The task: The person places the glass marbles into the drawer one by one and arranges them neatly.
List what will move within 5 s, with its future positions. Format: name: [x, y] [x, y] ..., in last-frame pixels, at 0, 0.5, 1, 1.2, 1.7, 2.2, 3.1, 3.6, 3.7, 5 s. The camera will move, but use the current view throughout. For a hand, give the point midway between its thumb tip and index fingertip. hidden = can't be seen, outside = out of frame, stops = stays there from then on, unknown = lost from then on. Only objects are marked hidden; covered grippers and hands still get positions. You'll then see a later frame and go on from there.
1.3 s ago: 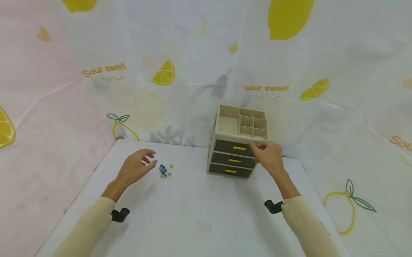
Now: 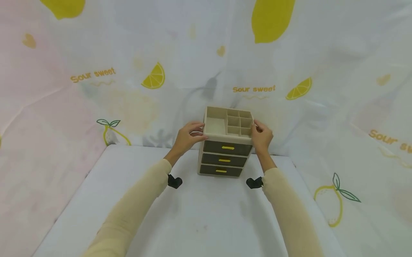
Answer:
beige desktop drawer organizer: [225, 142] [214, 141] stops
translucent drawer with yellow handle: [227, 147] [215, 146] [214, 145] [214, 145] [214, 145] [214, 146] [216, 162] [216, 166] stops
left hand: [202, 130] [188, 130] [189, 129] [189, 129] [205, 149] [212, 147] [212, 168] [212, 175] [212, 176] [151, 180]
right hand: [251, 121] [236, 121] [234, 131] stops

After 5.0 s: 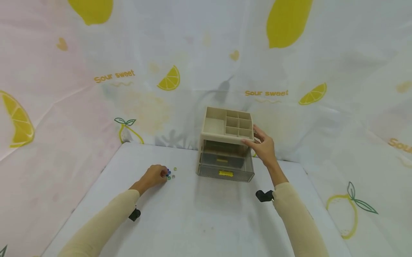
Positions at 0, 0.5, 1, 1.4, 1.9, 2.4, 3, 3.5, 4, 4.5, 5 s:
green glass marble: hidden [164, 176] [175, 152] [198, 148] [211, 159] hidden hidden hidden hidden hidden hidden
left hand: [162, 178] [162, 177] [171, 152] [195, 147] [207, 159] [209, 166] [203, 160] [209, 154] [170, 151] [163, 167] [163, 169]

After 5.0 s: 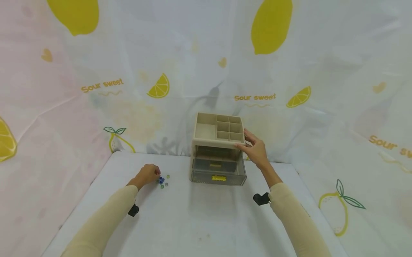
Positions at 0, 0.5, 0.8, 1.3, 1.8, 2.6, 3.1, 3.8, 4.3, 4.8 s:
blue glass marble: [158, 176] [158, 176] [158, 173] [173, 145] [206, 151] hidden hidden hidden hidden hidden
left hand: [155, 176] [154, 177] [155, 173] [169, 145] [201, 152] [205, 173] [197, 165] [204, 168] [174, 146] [161, 169]

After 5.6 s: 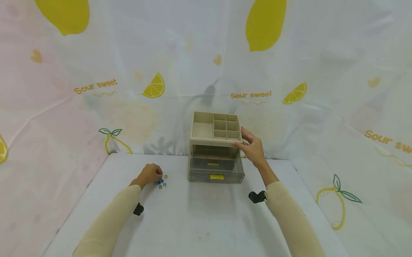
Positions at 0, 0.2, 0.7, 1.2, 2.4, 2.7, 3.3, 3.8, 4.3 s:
dark blue glass marble: [161, 176] [160, 176] [162, 165] [174, 144] hidden hidden hidden hidden hidden
left hand: [157, 177] [157, 176] [159, 165] [171, 143] [200, 172] [194, 165] [199, 170] [169, 149] [165, 170]

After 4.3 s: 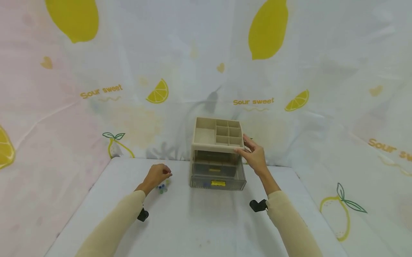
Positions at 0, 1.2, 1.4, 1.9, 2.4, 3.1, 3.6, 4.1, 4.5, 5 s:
pale yellow-green glass marble: hidden [168, 179] [168, 175] [180, 157] [189, 153] [208, 170] hidden hidden hidden hidden
left hand: [167, 175] [164, 181] [165, 175] [177, 157] [185, 153] [203, 171] [202, 177] [194, 170] [199, 177] [189, 154]

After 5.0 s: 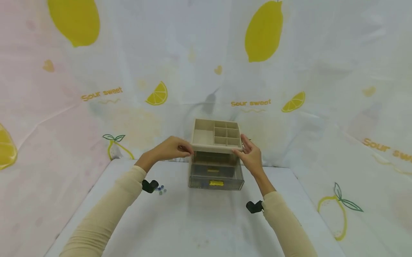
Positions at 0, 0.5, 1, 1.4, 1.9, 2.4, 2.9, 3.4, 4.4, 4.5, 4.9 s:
green glass marble: [155, 186] [155, 186] [155, 186] [155, 186] [156, 185] [158, 173] [177, 157] [194, 155] hidden hidden hidden
left hand: [187, 155] [160, 163] [152, 184] [152, 186] [152, 186] [155, 174] [174, 158] [192, 156] [210, 177] stops

